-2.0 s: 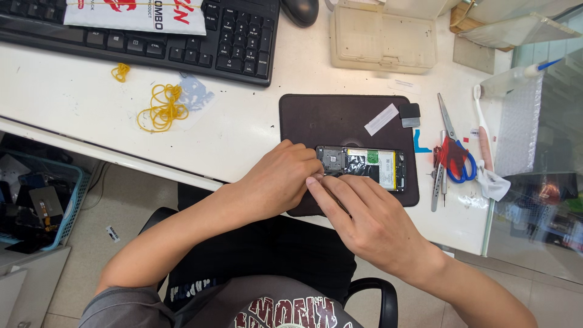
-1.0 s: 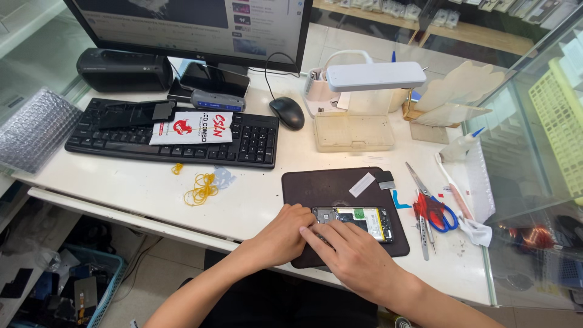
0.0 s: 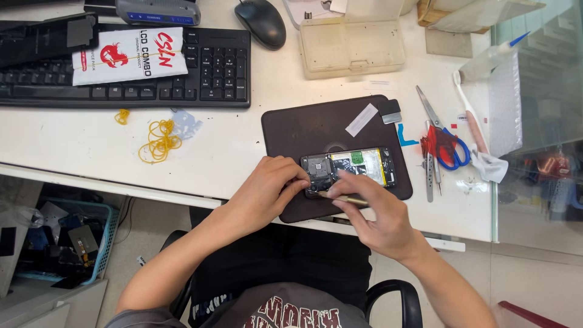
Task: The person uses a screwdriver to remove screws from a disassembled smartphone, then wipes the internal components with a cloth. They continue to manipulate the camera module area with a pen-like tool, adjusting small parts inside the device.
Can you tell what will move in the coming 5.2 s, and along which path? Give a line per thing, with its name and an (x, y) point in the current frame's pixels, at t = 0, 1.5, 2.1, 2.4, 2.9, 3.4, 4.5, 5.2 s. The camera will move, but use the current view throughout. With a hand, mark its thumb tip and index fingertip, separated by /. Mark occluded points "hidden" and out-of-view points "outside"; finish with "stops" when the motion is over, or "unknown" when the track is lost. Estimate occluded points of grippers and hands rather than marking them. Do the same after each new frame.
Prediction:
gold pen-like repair tool: (346, 199) (344, 202) hidden hidden hidden hidden (344, 188) (358, 185)
left hand: (305, 187)/(303, 186) (308, 192)/(308, 184) (298, 188)/(305, 172) (304, 187)/(305, 173) (298, 208)/(304, 198) (303, 207)/(308, 197) (306, 209)/(313, 200) (320, 200)/(315, 194)
right hand: (338, 204)/(343, 170) (331, 204)/(336, 182) (317, 199)/(306, 174) (325, 204)/(296, 175) (322, 204)/(313, 163) (320, 201)/(312, 168) (340, 195)/(331, 159) (353, 191)/(354, 157)

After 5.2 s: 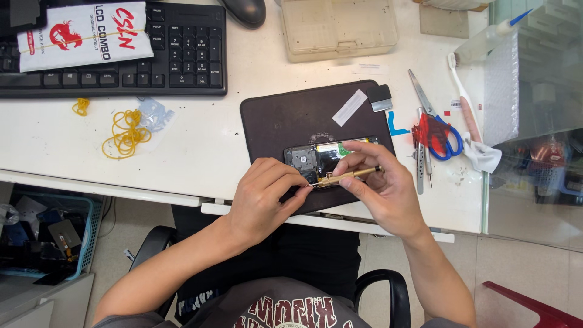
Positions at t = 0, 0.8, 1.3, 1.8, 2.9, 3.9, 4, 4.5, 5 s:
gold pen-like repair tool: (348, 175) (348, 185) (329, 187) hidden (326, 185) hidden hidden (337, 171) (342, 172)
left hand: (308, 191)/(302, 185) (305, 188)/(306, 178) (304, 187)/(305, 177) (301, 187)/(300, 178) (294, 201)/(300, 189) (301, 200)/(307, 185) stops
right hand: (342, 181)/(344, 145) (341, 189)/(358, 162) (312, 206)/(331, 200) (315, 197)/(323, 180) (325, 195)/(307, 158) (331, 195)/(306, 157) (319, 186)/(314, 148) (325, 187)/(313, 147) (335, 181)/(317, 141)

